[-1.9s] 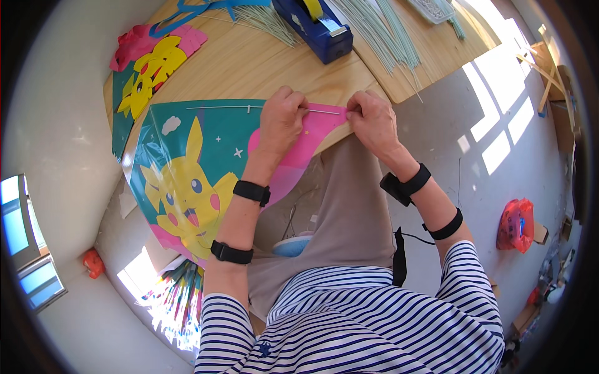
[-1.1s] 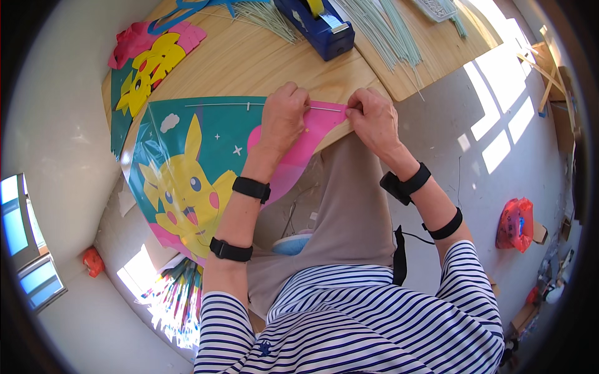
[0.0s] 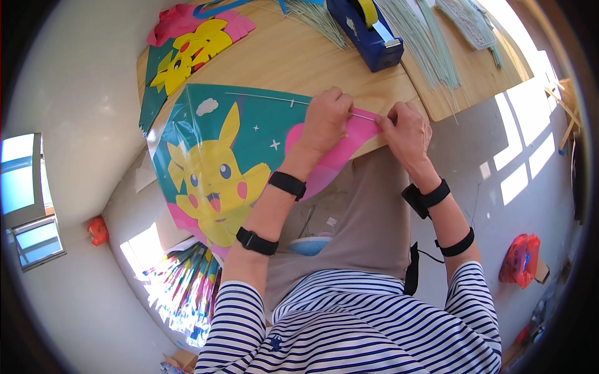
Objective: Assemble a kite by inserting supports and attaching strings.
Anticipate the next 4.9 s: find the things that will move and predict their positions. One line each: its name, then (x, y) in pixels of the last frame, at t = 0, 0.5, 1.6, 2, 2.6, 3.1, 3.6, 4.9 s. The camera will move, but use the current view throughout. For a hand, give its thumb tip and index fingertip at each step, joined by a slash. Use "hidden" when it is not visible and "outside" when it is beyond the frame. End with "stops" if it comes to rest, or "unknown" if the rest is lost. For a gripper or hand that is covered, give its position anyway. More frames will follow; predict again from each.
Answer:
left hand: (346, 112)/(347, 109) (279, 108)/(274, 103) (276, 104)/(272, 96) (281, 105)/(278, 98) (283, 127)/(280, 121) (294, 156)/(292, 152) (305, 168)/(301, 165) (309, 179)/(306, 173)

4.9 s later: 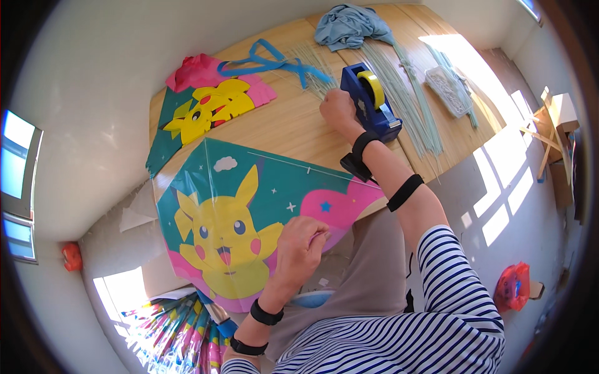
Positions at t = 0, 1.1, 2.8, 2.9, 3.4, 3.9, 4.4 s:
thin white rod: hidden (308, 189) (297, 223) (296, 224) (364, 215) (414, 206) (414, 207)
long strip of clear tape: hidden hidden (382, 112) (379, 112) (417, 153) (427, 216) (426, 218)
left hand: (325, 235)/(324, 230) (296, 191)/(300, 185) (283, 216)/(286, 218) (285, 217)/(287, 218) (358, 211)/(360, 214) (409, 199)/(410, 200) (410, 199)/(412, 202)
right hand: (325, 105)/(326, 103) (393, 249)/(393, 255) (384, 110)/(385, 112) (383, 110)/(384, 113) (435, 180)/(433, 182) (444, 268)/(443, 271) (442, 273)/(442, 272)

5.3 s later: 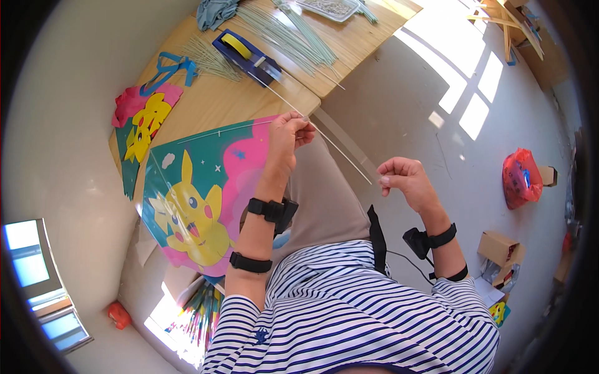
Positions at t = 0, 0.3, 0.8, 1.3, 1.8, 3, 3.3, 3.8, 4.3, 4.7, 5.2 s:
thin white rod: (312, 124) (247, 107) (215, 77) hidden hidden hidden hidden hidden hidden hidden hidden
long strip of clear tape: (337, 132) (330, 124) (334, 127) (327, 120) (326, 121) (287, 154) (247, 173) (195, 169) (199, 150) (216, 133) (226, 132)
left hand: (301, 119)/(304, 119) (239, 102)/(241, 103) (213, 73)/(212, 74) (266, 75)/(261, 77) (266, 73)/(259, 75) (190, 140)/(183, 140) (145, 186)/(146, 185) (124, 199)/(120, 195) (136, 178)/(135, 177) (156, 153)/(153, 150) (173, 148)/(167, 144)
right hand: (384, 179)/(381, 175) (388, 178)/(386, 176) (389, 176)/(387, 174) (385, 171)/(385, 170) (382, 171)/(382, 171) (371, 169)/(371, 168) (350, 170)/(350, 170) (301, 137)/(302, 136) (291, 122)/(292, 121) (293, 110)/(298, 109) (297, 112)/(296, 109)

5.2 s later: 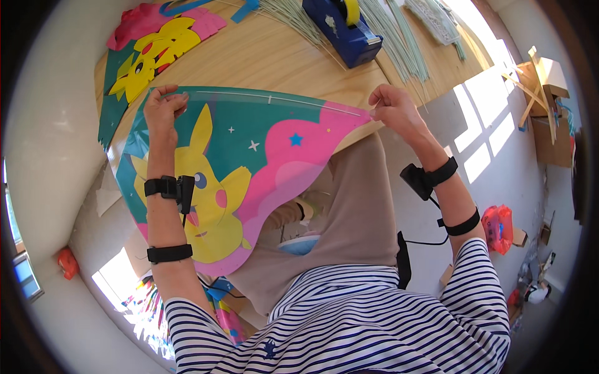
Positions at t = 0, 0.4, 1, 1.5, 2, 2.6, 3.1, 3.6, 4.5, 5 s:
left hand: (185, 95)/(177, 88) (174, 96)/(167, 89) (162, 94)/(155, 86) (163, 95)/(156, 87) (188, 92)/(180, 86) (195, 93)/(187, 86) (193, 93)/(187, 87) (195, 93)/(188, 87) (194, 94)/(185, 89) (193, 94)/(183, 91)
right hand: (374, 112)/(375, 109) (367, 106)/(367, 104) (360, 105)/(361, 104) (363, 106)/(361, 105) (371, 108)/(371, 106) (368, 110)/(369, 109) (365, 112)/(367, 109) stops

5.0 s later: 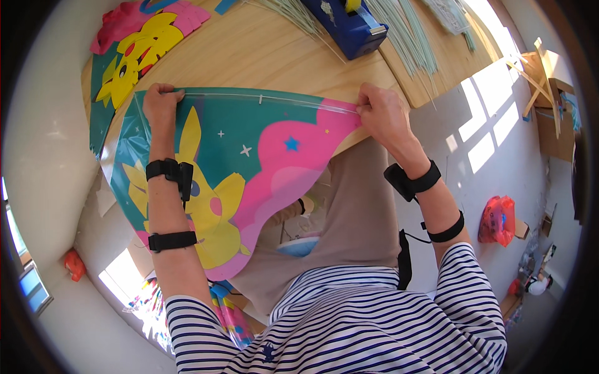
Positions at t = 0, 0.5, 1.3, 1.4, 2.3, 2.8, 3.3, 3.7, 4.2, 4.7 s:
left hand: (181, 93)/(171, 90) (183, 92)/(173, 88) (184, 92)/(174, 89) (185, 92)/(175, 89) (186, 93)/(174, 90) (179, 99)/(173, 94) (254, 93)/(256, 93) (233, 98)/(239, 92) (166, 103)/(166, 98) (191, 114)/(178, 99)
right hand: (366, 107)/(365, 105) (369, 108)/(369, 105) (284, 98)/(279, 94) (280, 99)/(275, 95) (355, 108)/(356, 109) (356, 108)/(355, 110) (355, 109)/(355, 109) (358, 109)/(356, 109) (357, 107)/(355, 108) (359, 104)/(355, 103)

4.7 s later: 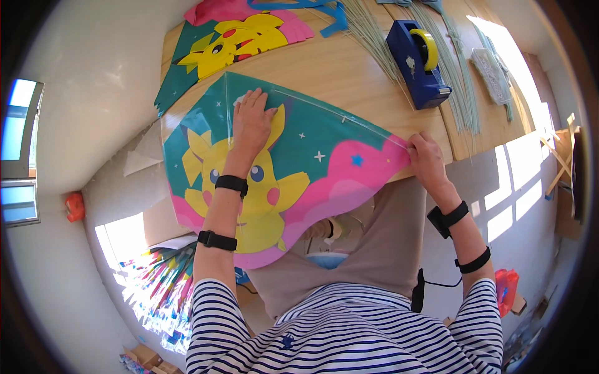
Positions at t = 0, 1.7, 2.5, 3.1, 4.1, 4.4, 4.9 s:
short piece of clear tape: hidden hidden hidden hidden (434, 76) (435, 87) (435, 118)
left hand: (272, 111)/(264, 94) (272, 105)/(270, 84) (303, 122)/(303, 101) (300, 121)/(302, 100) (345, 204)/(348, 188) (339, 227)/(341, 214) (342, 230)/(345, 218)
right hand: (414, 147)/(411, 146) (362, 104)/(361, 103) (360, 112)/(357, 110) (384, 137)/(384, 135) (437, 79)/(436, 81) (441, 81)/(439, 86) (444, 116)/(438, 113)

